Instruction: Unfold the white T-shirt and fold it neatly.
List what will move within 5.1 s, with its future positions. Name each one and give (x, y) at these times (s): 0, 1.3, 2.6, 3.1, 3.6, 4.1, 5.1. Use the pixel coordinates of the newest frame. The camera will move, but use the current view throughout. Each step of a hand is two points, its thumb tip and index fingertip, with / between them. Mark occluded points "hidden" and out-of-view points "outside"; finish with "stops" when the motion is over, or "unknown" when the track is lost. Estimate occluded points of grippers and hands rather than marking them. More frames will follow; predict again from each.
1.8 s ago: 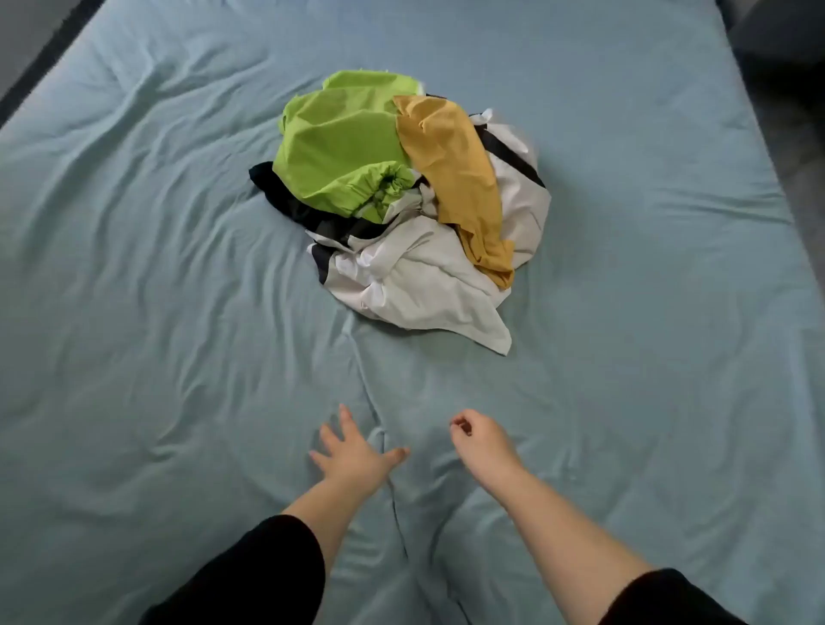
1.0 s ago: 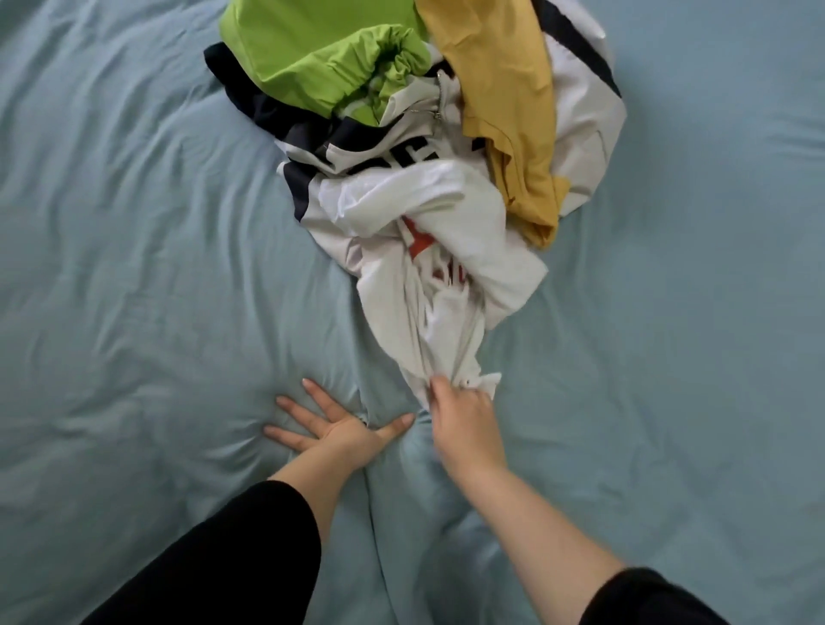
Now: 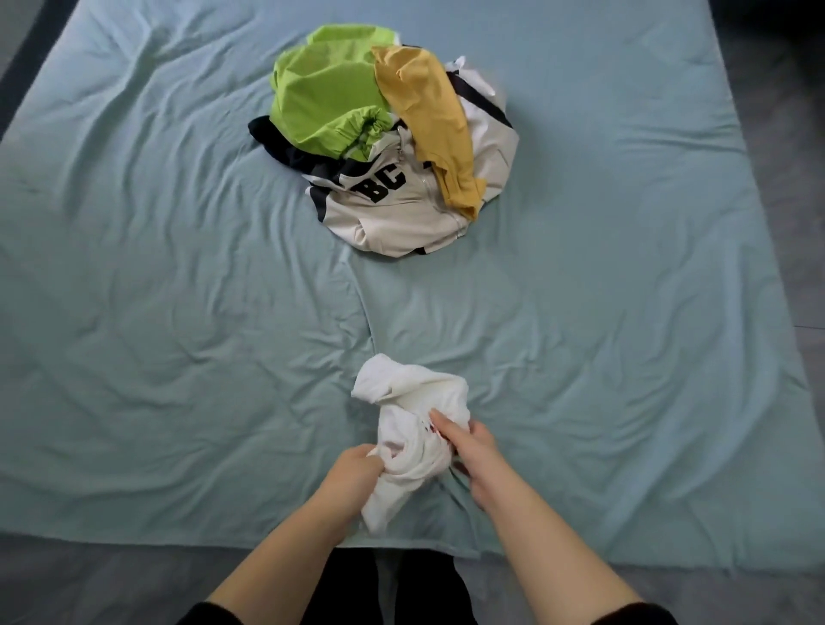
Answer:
white T-shirt with red print: (412, 428) (417, 411) (452, 458) (453, 479) (442, 395) (442, 346) (438, 330)
left hand: (387, 465)/(404, 466) (309, 348)/(314, 362) (360, 420)/(348, 412) (340, 429)/(309, 424) (356, 361)/(357, 359) (351, 269)/(357, 263) (433, 441)/(427, 441)
right hand: (429, 414)/(431, 413) (517, 339)/(510, 345) (550, 402)/(543, 383) (566, 444)/(562, 441) (530, 367)/(534, 366) (529, 264)/(519, 263) (487, 409)/(490, 415)

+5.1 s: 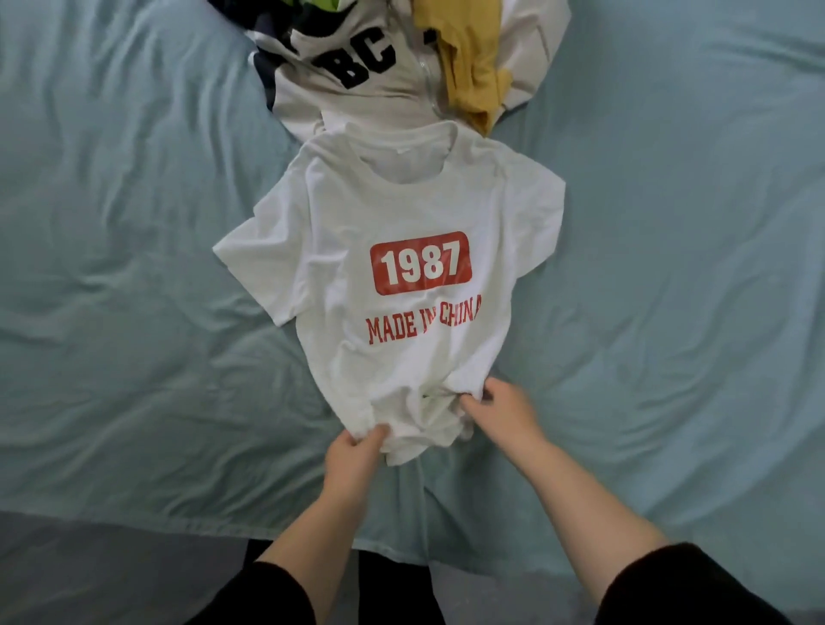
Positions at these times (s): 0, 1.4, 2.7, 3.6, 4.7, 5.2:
white T-shirt with red print: (406, 286) (398, 380) (383, 352) (376, 343) (399, 358) (412, 332)
left hand: (385, 428)/(380, 426) (228, 572)/(229, 560) (206, 236)/(205, 249) (179, 223)/(164, 203) (500, 318)/(439, 265) (521, 323)/(436, 268)
right hand: (463, 396)/(465, 404) (536, 599)/(538, 613) (314, 353)/(335, 287) (312, 352)/(333, 285) (550, 319)/(548, 319) (591, 299)/(608, 307)

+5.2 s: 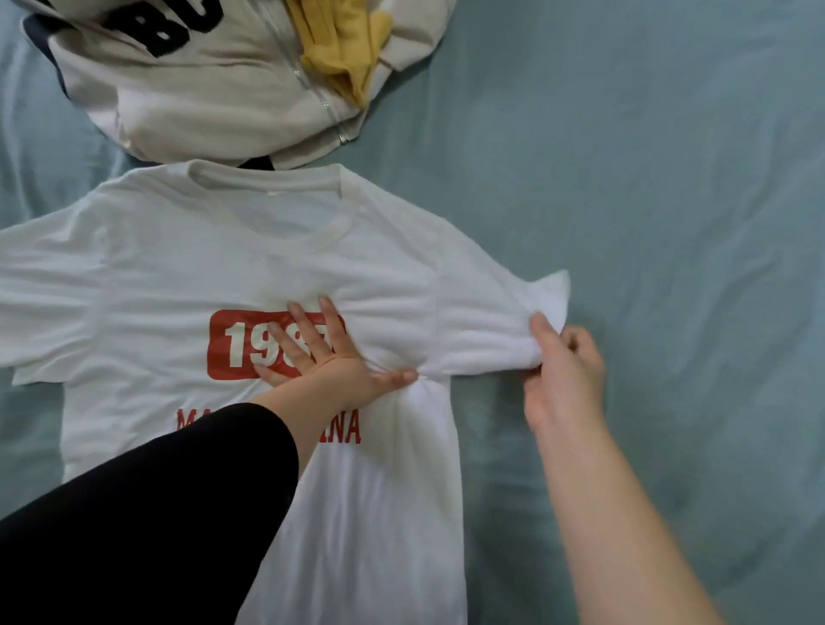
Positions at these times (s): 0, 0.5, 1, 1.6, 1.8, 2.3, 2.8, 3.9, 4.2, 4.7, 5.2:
white T-shirt with red print: (264, 393) (269, 381) (264, 389) (265, 408) (277, 420) (277, 420) (277, 420) (270, 431) (262, 440) (251, 449) (218, 490)
left hand: (426, 365)/(316, 293) (427, 360)/(317, 294) (428, 363)/(316, 293) (418, 377)/(316, 295) (370, 382)/(323, 305) (153, 558)/(161, 491) outside outside outside outside outside
right hand: (529, 320)/(547, 334) (542, 228)/(543, 232) (496, 315)/(493, 320) (465, 374)/(484, 362) (349, 456)/(381, 403) (331, 557)/(373, 497) outside outside outside outside outside

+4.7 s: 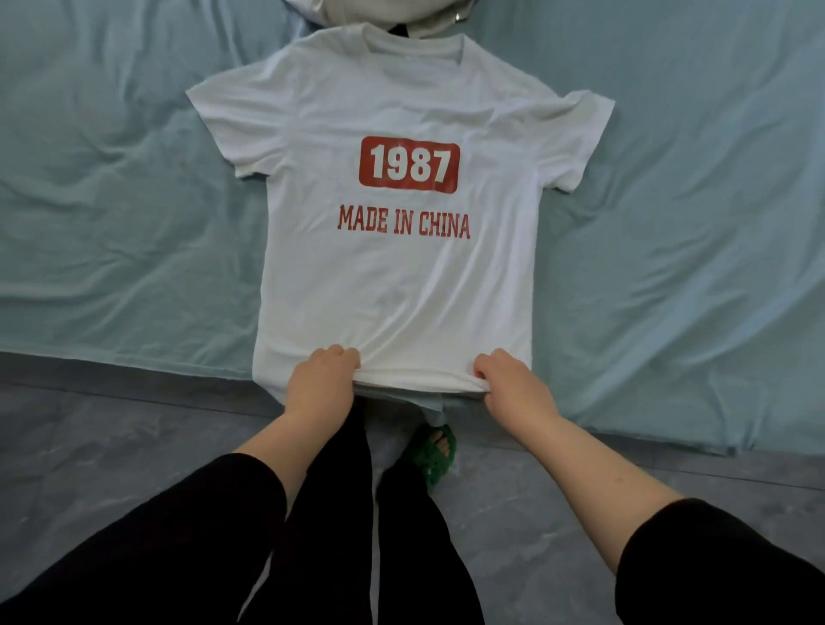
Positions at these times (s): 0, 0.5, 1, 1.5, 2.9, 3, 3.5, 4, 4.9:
white T-shirt with red print: (402, 219) (399, 216) (398, 220) (393, 225) (405, 150) (406, 154) (404, 145) (404, 145) (435, 131)
left hand: (339, 372)/(352, 366) (339, 358)/(353, 356) (330, 371)/(336, 361) (203, 399)/(226, 397) (263, 75)/(284, 75) (266, 77)/(287, 78) (382, 136)/(380, 90) (392, 199)/(379, 162) (538, 189)/(497, 146)
right hand: (495, 386)/(478, 378) (516, 374)/(493, 377) (520, 353)/(513, 358) (573, 398)/(564, 395) (559, 91)/(556, 96) (553, 89)/(548, 94) (435, 131)/(440, 103) (439, 205)/(446, 175) (583, 175)/(574, 193)

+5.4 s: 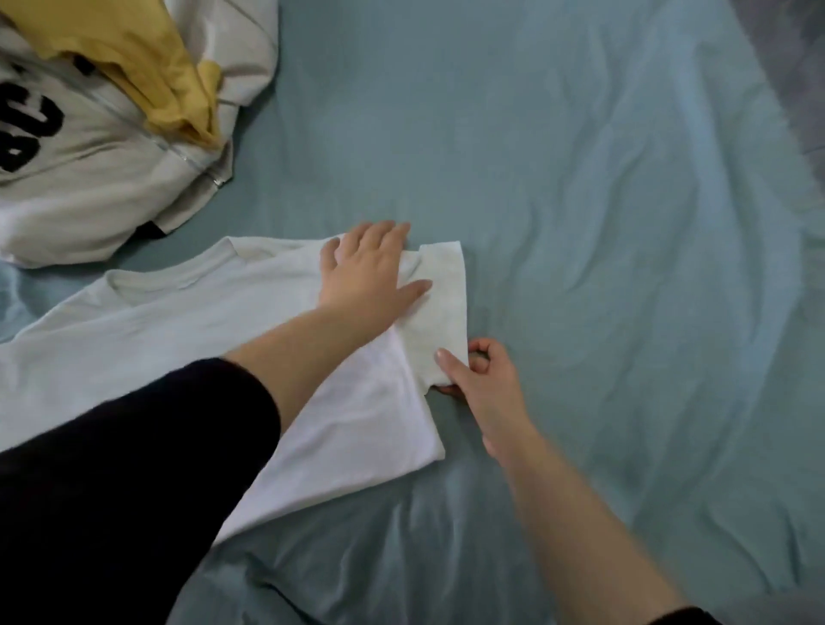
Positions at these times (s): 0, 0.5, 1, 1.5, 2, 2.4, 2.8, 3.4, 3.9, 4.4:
white T-shirt with red print: (239, 380) (336, 398) (235, 408) (232, 400) (199, 400) (199, 400) (199, 400) (159, 412) (125, 423) (90, 428)
left hand: (429, 276)/(403, 223) (473, 250)/(470, 246) (315, 296)/(339, 301) (294, 292)/(313, 307) (361, 354)/(353, 296) (296, 407)/(302, 369) outside outside outside outside
right hand: (438, 353)/(457, 351) (441, 345)/(463, 349) (405, 365)/(448, 352) (442, 405)/(431, 394) (397, 434)/(410, 375) (352, 436)/(342, 404) (96, 487)/(98, 436) outside outside outside

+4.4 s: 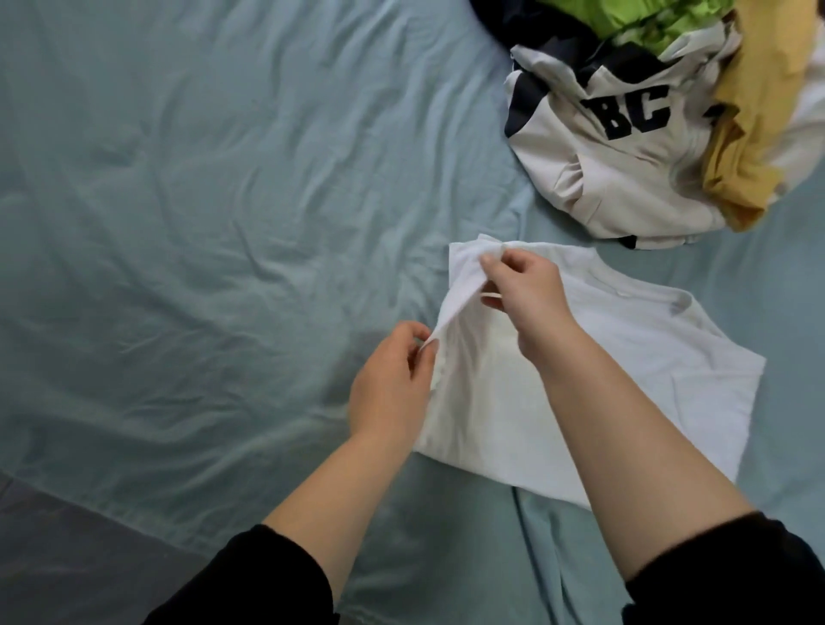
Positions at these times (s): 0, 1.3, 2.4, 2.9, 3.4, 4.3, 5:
white T-shirt with red print: (586, 374) (628, 395) (735, 444) (735, 444) (735, 444) outside (798, 388)
left hand: (433, 342)/(430, 346) (491, 407)/(485, 412) (748, 501)/(739, 482) (672, 351)/(655, 296) (642, 515)/(646, 438) outside/(799, 311) (726, 441)/(728, 385)
right hand: (484, 258)/(483, 280) (494, 296)/(495, 302) (786, 399)/(794, 392) (711, 370)/(732, 341) (702, 524)/(725, 477) outside (786, 482)/(812, 443)

